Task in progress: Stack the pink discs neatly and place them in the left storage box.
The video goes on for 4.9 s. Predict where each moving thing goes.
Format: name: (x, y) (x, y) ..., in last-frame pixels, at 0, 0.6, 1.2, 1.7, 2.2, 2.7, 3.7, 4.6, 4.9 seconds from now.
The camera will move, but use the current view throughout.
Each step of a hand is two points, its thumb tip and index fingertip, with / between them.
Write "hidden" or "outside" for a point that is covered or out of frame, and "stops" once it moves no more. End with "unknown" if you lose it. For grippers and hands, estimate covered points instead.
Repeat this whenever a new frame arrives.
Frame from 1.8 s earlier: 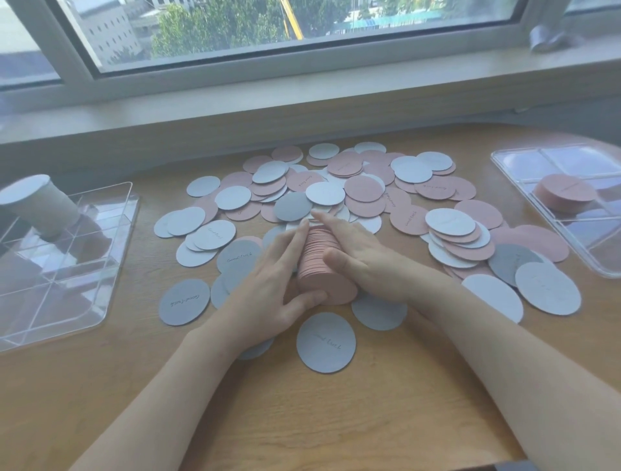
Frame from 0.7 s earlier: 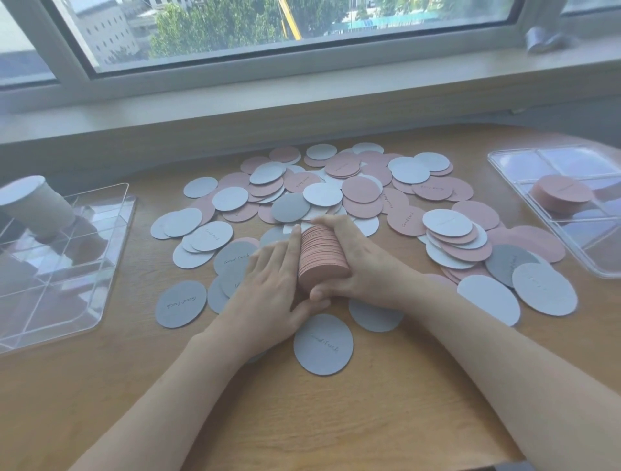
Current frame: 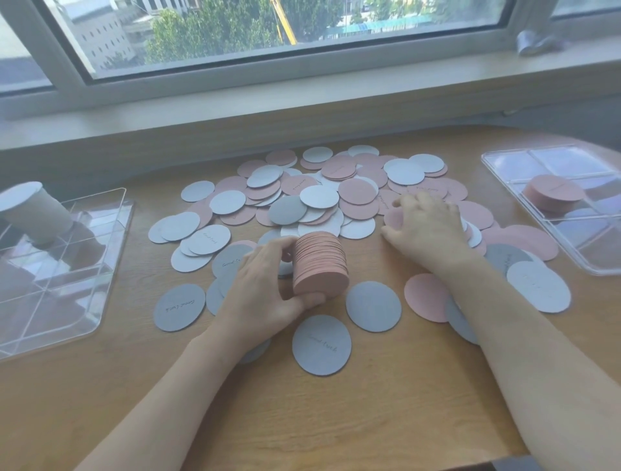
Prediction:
pink disc: (401, 218) (343, 229) hidden hidden hidden hidden hidden hidden hidden
pink disc: (357, 190) (357, 190) (357, 190) (355, 189) (345, 216) hidden hidden hidden hidden
pink disc: hidden hidden hidden hidden hidden (372, 202) (372, 202) (364, 213) (322, 234)
left hand: (326, 299)/(299, 241) (324, 298)/(303, 239) (322, 296)/(298, 238) (323, 294)/(299, 238) (324, 292)/(300, 235) (326, 289)/(295, 219) (326, 286)/(300, 227) (323, 290)/(301, 229) (323, 290)/(299, 224)
right hand: (386, 224)/(399, 204) (351, 211)/(341, 213) (355, 219)/(346, 211) (356, 213)/(361, 196) (369, 200)/(361, 199) (330, 239)/(317, 220) (351, 216)/(362, 187) (389, 197)/(380, 200) (346, 226)/(330, 220)

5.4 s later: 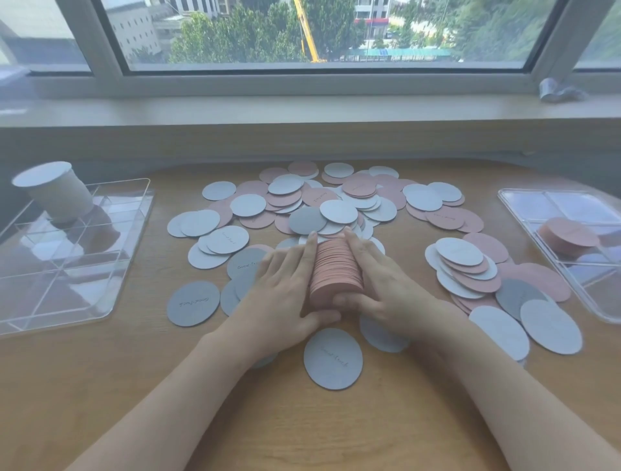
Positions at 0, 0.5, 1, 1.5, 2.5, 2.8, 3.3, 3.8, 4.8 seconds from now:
pink disc: (261, 248) (261, 248) (261, 248) (261, 248) (242, 256) (239, 249) (240, 240) (288, 242) hidden
left hand: (341, 306)/(313, 231) (339, 301)/(316, 232) (327, 303)/(316, 238) (329, 313)/(316, 242) (241, 258)/(254, 246) (227, 251)/(238, 238) (234, 241)/(237, 233) (293, 239)/(279, 236) (345, 306)/(325, 233)
right hand: (329, 298)/(343, 226) (329, 298)/(340, 231) (336, 299)/(344, 231) (330, 296)/(342, 232) (329, 297)/(337, 235) (330, 297)/(337, 235) (331, 299)/(336, 236) stops

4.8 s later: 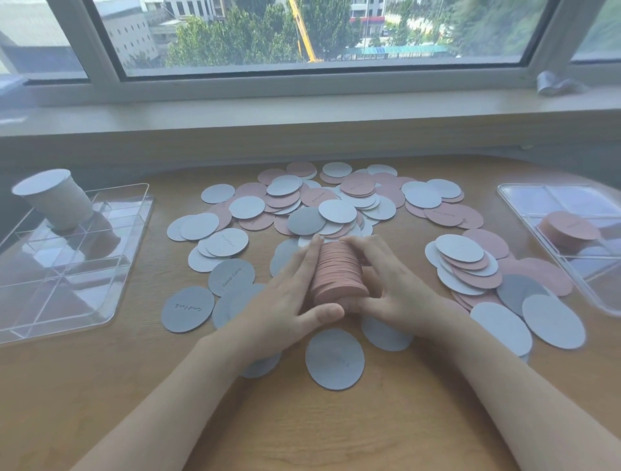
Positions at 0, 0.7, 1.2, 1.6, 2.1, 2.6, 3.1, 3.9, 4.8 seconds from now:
stack of pink discs: (338, 275) (333, 279) (331, 287) (332, 287) (329, 286) (328, 285) (325, 274) (288, 257) outside
pink disc: (338, 231) (338, 231) (338, 227) (342, 216) (348, 240) hidden hidden hidden hidden
left hand: (345, 306)/(324, 233) (338, 306)/(323, 240) (335, 316)/(327, 255) (337, 316)/(328, 253) (334, 316)/(320, 242) (333, 310)/(319, 252) (337, 300)/(304, 230) (287, 277)/(273, 224) outside
right hand: (334, 302)/(337, 240) (366, 260)/(350, 236) (334, 237)/(333, 223) (359, 204)/(361, 209) (373, 228)/(366, 230) (345, 253)/(331, 248) (321, 282)/(327, 230) (301, 277)/(296, 223) (2, 205)/(7, 219)

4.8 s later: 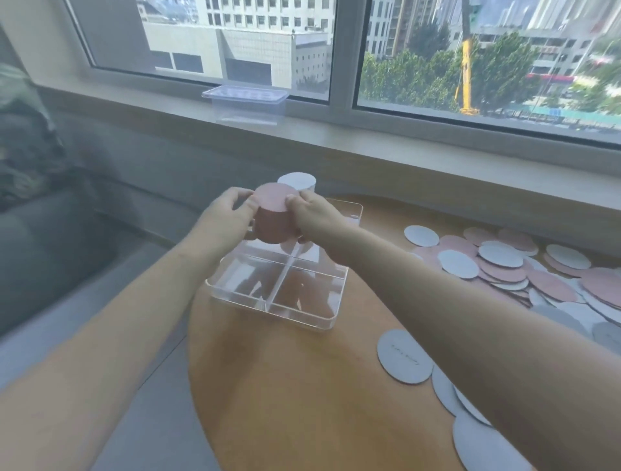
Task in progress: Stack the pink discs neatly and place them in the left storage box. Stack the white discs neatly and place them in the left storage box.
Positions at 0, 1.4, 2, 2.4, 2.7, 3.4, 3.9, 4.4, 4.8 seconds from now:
stack of pink discs: (275, 213) (280, 229) stops
stack of white discs: hidden hidden outside outside outside outside (607, 380) (611, 370) outside
left hand: (256, 198)/(260, 199) (417, 323)/(422, 309) (565, 406)/(527, 359) (592, 393)/(561, 343) (576, 396)/(562, 362) outside/(602, 390) (588, 374)/(585, 359) (578, 362)/(577, 356) (592, 374)/(611, 367)
right hand: (293, 199)/(284, 209) (489, 317)/(475, 301) (587, 458)/(573, 393) outside outside outside outside outside outside

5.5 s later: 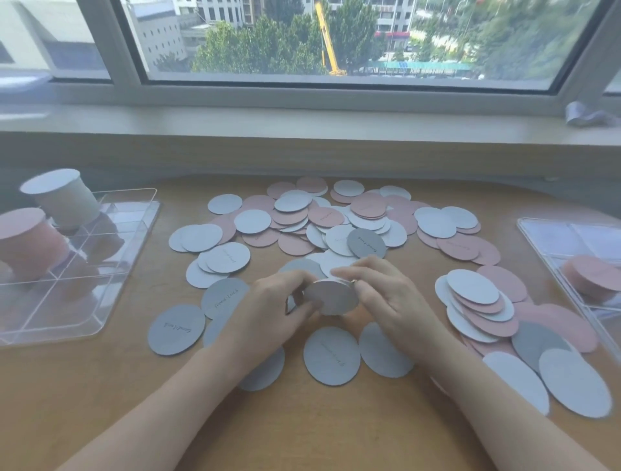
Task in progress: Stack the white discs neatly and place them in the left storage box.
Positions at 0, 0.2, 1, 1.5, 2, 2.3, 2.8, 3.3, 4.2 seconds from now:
stack of white discs: (330, 296) (325, 294) (317, 284) (317, 288) (318, 288) (317, 288) (313, 282) (316, 281) (327, 283)
white disc: (341, 240) (341, 240) (346, 261) hidden hidden hidden hidden hidden hidden
white disc: hidden hidden hidden (349, 257) (343, 253) (327, 254) (332, 251) (320, 261) hidden
gray disc: (367, 244) hidden hidden hidden hidden hidden (359, 264) (394, 269) (394, 269)
left hand: (319, 301)/(319, 292) (318, 302)/(315, 295) (307, 292)/(309, 282) (305, 296)/(309, 286) (306, 296)/(308, 286) (307, 298)/(310, 286) (304, 291)/(306, 278) (305, 291)/(303, 267) (228, 256)/(200, 249)
right hand: (359, 280)/(331, 272) (354, 279)/(344, 237) (366, 246)/(356, 244) (349, 269)/(340, 244) (339, 274)/(328, 270) (354, 254)/(345, 251) (354, 257)/(350, 240) (336, 275)/(319, 246) (333, 289)/(317, 259)

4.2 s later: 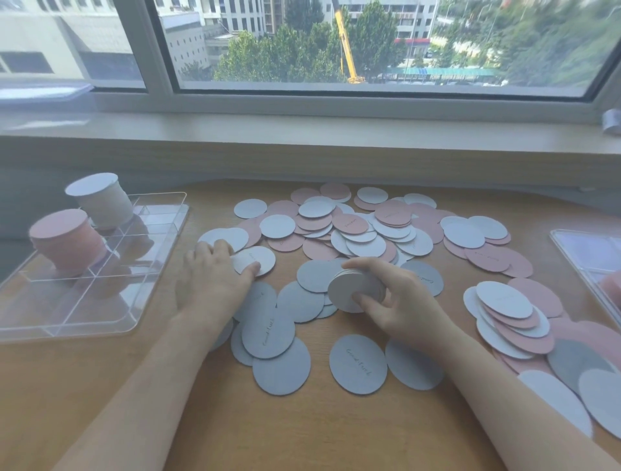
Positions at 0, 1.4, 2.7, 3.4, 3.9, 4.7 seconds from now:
stack of white discs: (355, 290) (358, 274) (353, 279) stops
small bunch of white discs: (247, 263) (323, 271) (331, 269) hidden hidden hidden
left hand: (254, 260)/(228, 252) (318, 277)/(319, 265) (329, 289)/(329, 254) (337, 293)/(333, 247) (344, 303)/(333, 244) (232, 245)/(210, 224)
right hand: (359, 297)/(345, 266) (359, 280)/(354, 251) (355, 287)/(350, 263) (355, 291)/(343, 247) (350, 291)/(340, 254) (358, 288)/(346, 259)

